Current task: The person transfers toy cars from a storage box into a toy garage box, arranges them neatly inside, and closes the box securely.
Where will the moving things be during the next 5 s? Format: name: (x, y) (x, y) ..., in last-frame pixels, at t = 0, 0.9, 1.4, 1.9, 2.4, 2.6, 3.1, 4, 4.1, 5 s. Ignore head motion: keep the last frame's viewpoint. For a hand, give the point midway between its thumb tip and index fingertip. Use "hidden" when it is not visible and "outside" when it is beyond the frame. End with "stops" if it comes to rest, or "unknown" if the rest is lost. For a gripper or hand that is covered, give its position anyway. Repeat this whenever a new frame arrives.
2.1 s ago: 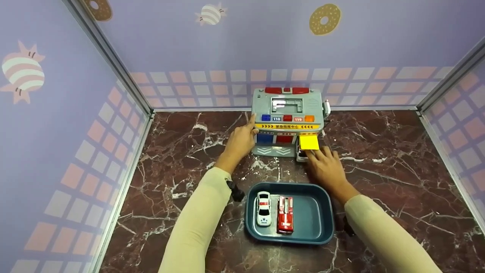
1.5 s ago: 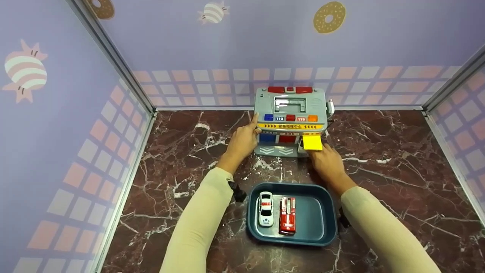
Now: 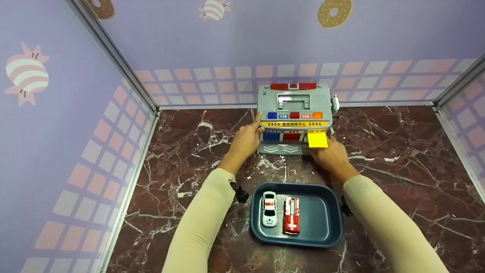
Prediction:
right hand: (307, 139) (308, 147) (308, 154) (314, 159) (318, 153) (318, 148) (313, 135) (308, 132) stops

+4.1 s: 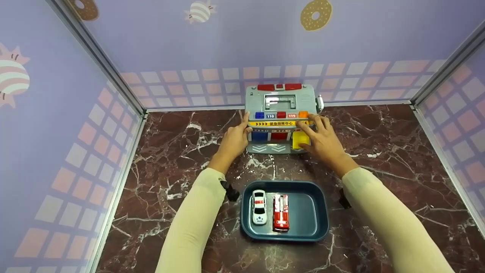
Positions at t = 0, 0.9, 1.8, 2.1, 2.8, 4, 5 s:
right hand: (295, 131) (294, 129) (293, 127) (293, 126) (295, 125) (298, 134) (284, 123)

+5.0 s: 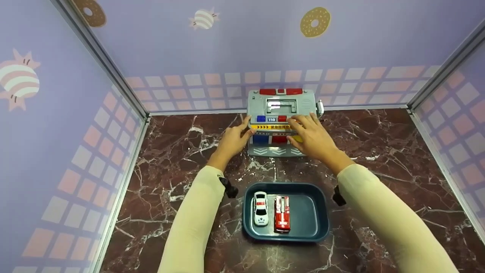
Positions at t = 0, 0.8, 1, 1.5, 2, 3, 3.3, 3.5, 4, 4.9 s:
right hand: (285, 126) (278, 122) (278, 122) (278, 123) (277, 123) (281, 129) (287, 137) (290, 147) (285, 181) (278, 215)

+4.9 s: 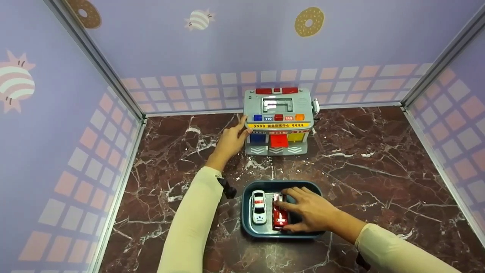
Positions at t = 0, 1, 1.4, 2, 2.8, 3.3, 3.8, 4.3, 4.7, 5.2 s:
red toy fire truck: (280, 212) (279, 211) (280, 204) (287, 179) (295, 162) (298, 158) (294, 159) (288, 162) (283, 163) (280, 162)
right hand: (276, 213) (274, 211) (277, 205) (285, 182) (291, 163) (294, 159) (291, 158) (285, 160) (279, 161) (275, 161)

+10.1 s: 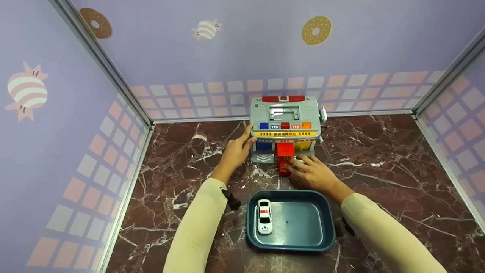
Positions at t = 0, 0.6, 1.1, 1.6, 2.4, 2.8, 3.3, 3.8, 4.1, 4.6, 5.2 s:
right hand: (286, 169) (284, 167) (283, 166) (285, 162) (284, 164) (285, 162) (285, 160) (285, 161) (286, 162) (289, 161) (289, 160)

